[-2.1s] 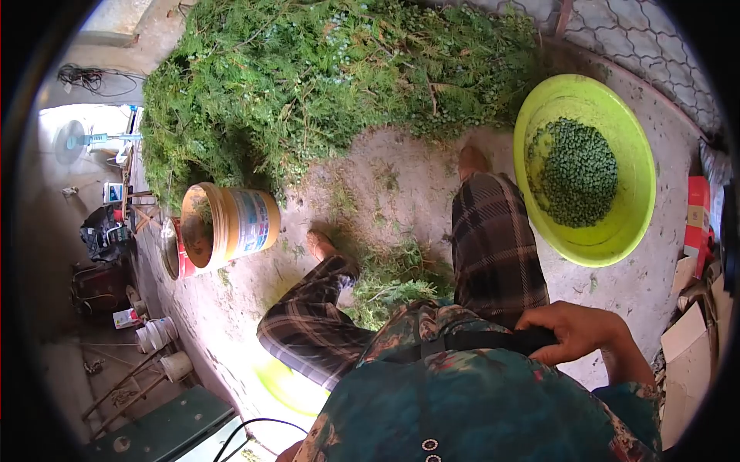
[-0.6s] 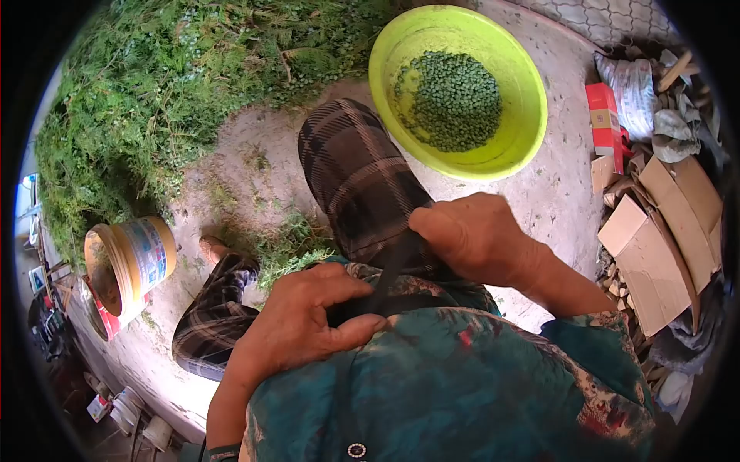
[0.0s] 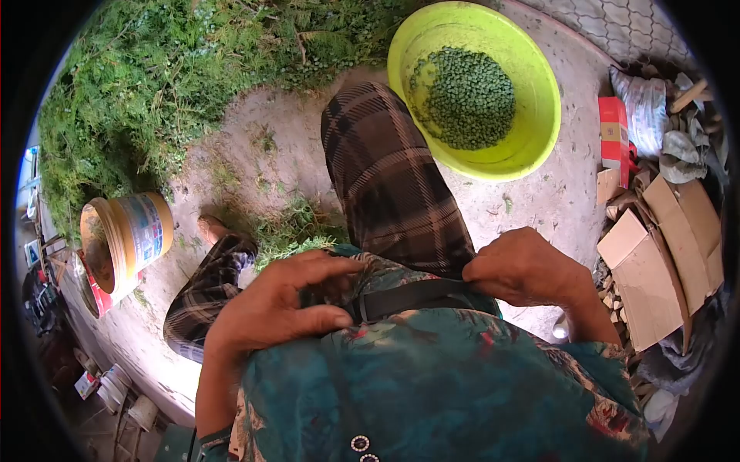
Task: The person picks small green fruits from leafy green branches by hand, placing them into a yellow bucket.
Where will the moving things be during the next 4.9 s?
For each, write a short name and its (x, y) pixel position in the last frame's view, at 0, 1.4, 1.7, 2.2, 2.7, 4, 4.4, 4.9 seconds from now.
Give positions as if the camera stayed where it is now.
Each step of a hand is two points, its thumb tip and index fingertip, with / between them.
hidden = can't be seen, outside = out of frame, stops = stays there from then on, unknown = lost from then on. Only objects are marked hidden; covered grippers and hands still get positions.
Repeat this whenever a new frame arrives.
handful of small green fruits: hidden hidden (342, 93) (368, 86) (394, 81) (344, 105) (331, 97) (340, 94)
left hand: (350, 322)/(358, 273) (326, 83)/(326, 76) (313, 84)/(313, 83) (285, 108)/(284, 104) (272, 105)/(270, 100) (271, 92)/(267, 88) (299, 82)/(304, 84) (324, 83)/(323, 85)
right hand: (482, 286)/(478, 277) (337, 82)/(336, 88) (337, 79)/(333, 86) (383, 80)/(383, 83) (387, 70)/(386, 73) (338, 96)/(338, 106) (323, 84)/(318, 95) (336, 80)/(335, 89)

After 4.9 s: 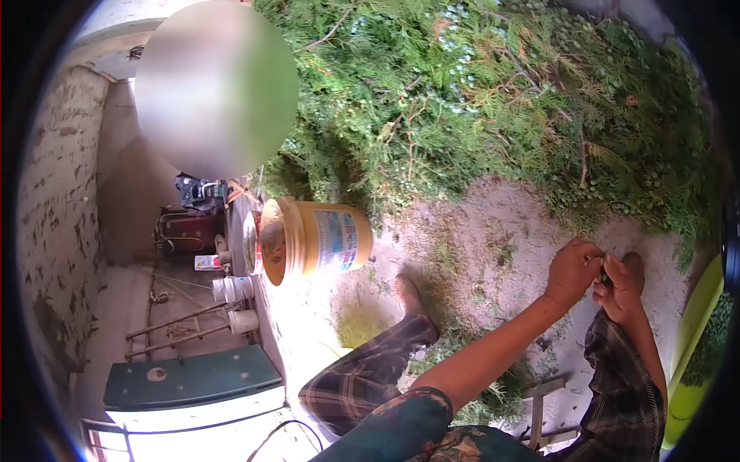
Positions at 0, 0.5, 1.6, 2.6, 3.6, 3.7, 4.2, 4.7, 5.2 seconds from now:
handful of small green fruits: (605, 277) hidden hidden hidden (605, 295) (601, 293) (611, 288) (611, 294) (615, 297)
left hand: (597, 256)/(595, 255) (593, 267)/(592, 265) (560, 239)/(563, 236) (557, 265)/(551, 261) (561, 252)/(563, 244) (574, 261)/(573, 255) (594, 263)/(595, 257) (598, 274)/(603, 271) (563, 220)/(564, 212)
right hand: (611, 255)/(603, 264) (608, 264)/(599, 262) (609, 273)/(604, 275) (594, 265)/(598, 257) (601, 275)/(596, 279) (598, 276)/(594, 282) (622, 259)/(599, 283) (617, 268)/(599, 292) (615, 269)/(607, 285)

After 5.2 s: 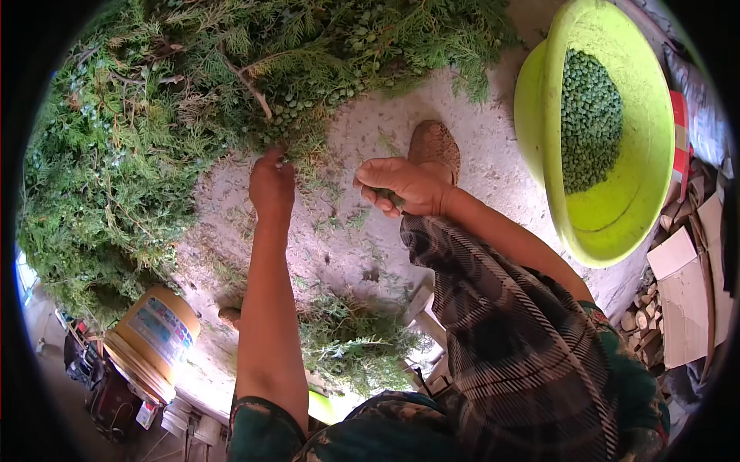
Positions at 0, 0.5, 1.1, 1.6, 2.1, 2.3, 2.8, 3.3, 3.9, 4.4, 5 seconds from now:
handful of small green fruits: (387, 195) (376, 191) (387, 179) (388, 181) hidden hidden hidden hidden hidden hidden hidden
left hand: (281, 161)/(279, 152) (315, 168)/(303, 156) (291, 170)/(290, 162) (321, 148)/(318, 146) (305, 160)/(302, 155) (279, 156)/(274, 149) (296, 174)/(294, 169) (308, 170)/(301, 164) (338, 122)/(328, 107) (345, 158)/(343, 149) (322, 174)/(320, 173)
right hand: (361, 169)/(367, 190) (358, 173)/(364, 197) (374, 154)/(372, 179) (376, 154)/(367, 174) (624, 91)/(625, 77) (407, 155)/(395, 141) (359, 179)/(355, 182) (360, 170)/(355, 174) (377, 147)/(374, 158) (364, 148)/(362, 149) (384, 136)/(372, 139)

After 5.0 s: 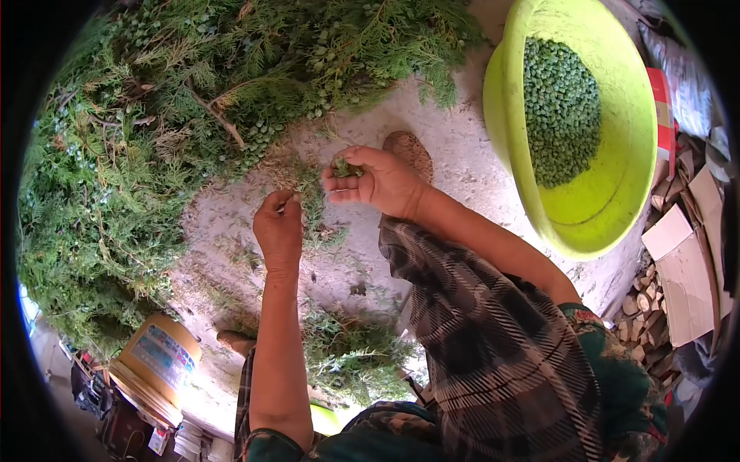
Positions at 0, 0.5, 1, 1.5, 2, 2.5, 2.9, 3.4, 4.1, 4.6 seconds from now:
handful of small green fruits: (346, 170) (337, 172) (343, 169) (349, 166) (356, 163) hidden hidden hidden (373, 160) (396, 151)
left hand: (296, 197)/(295, 195) (326, 181)/(322, 174) (313, 233)/(314, 234) (321, 131)/(310, 112) (299, 134)/(296, 123) (303, 162)/(302, 150) (313, 166)/(312, 155) (302, 149)/(303, 139) (327, 156)/(328, 149) (309, 134)/(305, 129)
right hand: (349, 154)/(338, 159) (345, 165)/(332, 159) (363, 170)/(361, 175) (373, 212)/(370, 211) (354, 160)/(350, 169) (335, 172)/(336, 166) (328, 177)/(332, 177) (353, 151)/(352, 158) (373, 134)/(360, 149) (392, 121)/(384, 138)

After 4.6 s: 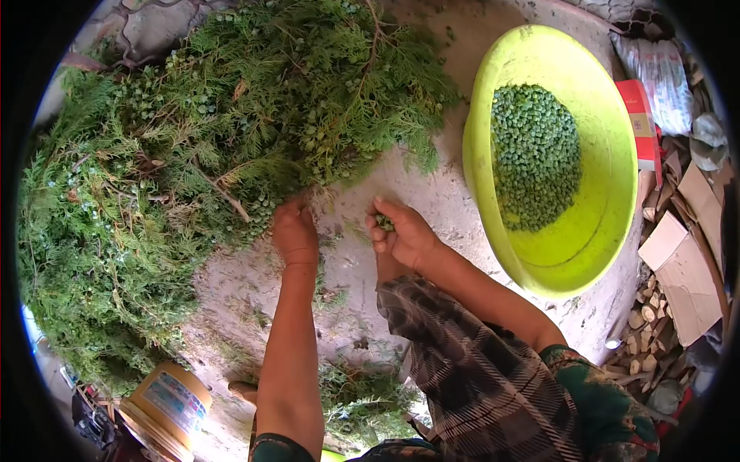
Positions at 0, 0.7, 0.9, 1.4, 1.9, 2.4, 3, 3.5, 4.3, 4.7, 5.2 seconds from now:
handful of small green fruits: (384, 223) (369, 232) (364, 235) (375, 226) (375, 238) (362, 244) hidden hidden hidden (356, 259) (366, 245)
small leafy green sprig: hidden hidden hidden hidden (349, 181) (336, 217) (351, 215) (329, 245) (318, 248) (301, 284) (327, 291)
left hand: (306, 208)/(303, 203) (314, 188)/(304, 182) (315, 212)/(316, 206) (323, 221)/(321, 215) (337, 197)/(332, 191) (333, 232)/(327, 223) (317, 251)/(317, 242) (319, 239)/(325, 244) (306, 239)/(308, 253) (290, 267)/(299, 259) (322, 280)/(327, 276)
right hand: (378, 197)/(373, 212) (362, 210)/(356, 222) (355, 213)/(348, 221) (368, 208)/(364, 218) (363, 210)/(364, 221) (345, 224)/(339, 226) (349, 235)/(349, 232) (354, 241)/(355, 236) (335, 255)/(335, 253) (339, 231)/(331, 236) (328, 276)/(327, 269)

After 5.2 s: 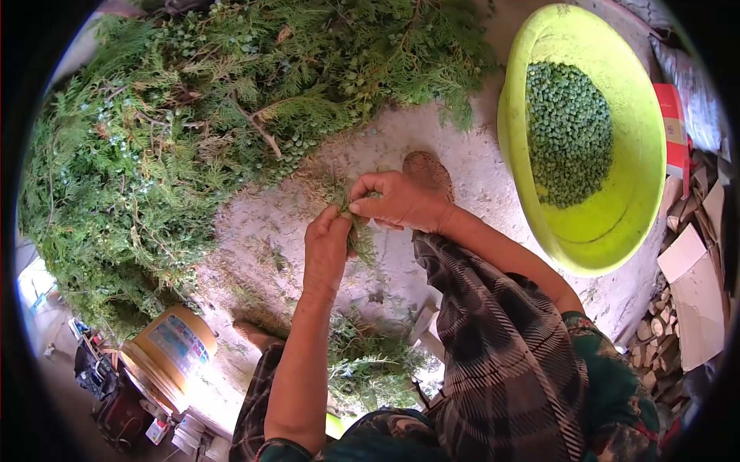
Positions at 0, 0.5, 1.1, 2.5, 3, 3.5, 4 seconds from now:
handful of small green fruits: (396, 185) (405, 178) (421, 171) hidden hidden hidden hidden
small leafy green sprig: (351, 225) (378, 264) stops
small leafy green sprig: hidden hidden hidden hidden hidden (367, 173) (348, 159)
left hand: (348, 214)/(354, 212) (356, 178)/(357, 168) (399, 153)/(397, 139) (367, 143)/(368, 131) (348, 131)/(339, 111) (343, 167)/(346, 159) (343, 175)/(345, 164)
right hand: (355, 208)/(354, 204) (397, 161)/(392, 165) (416, 154)/(405, 151) (396, 177)/(391, 183) (397, 165)/(392, 178) (399, 167)/(393, 176) (361, 148)/(357, 161)

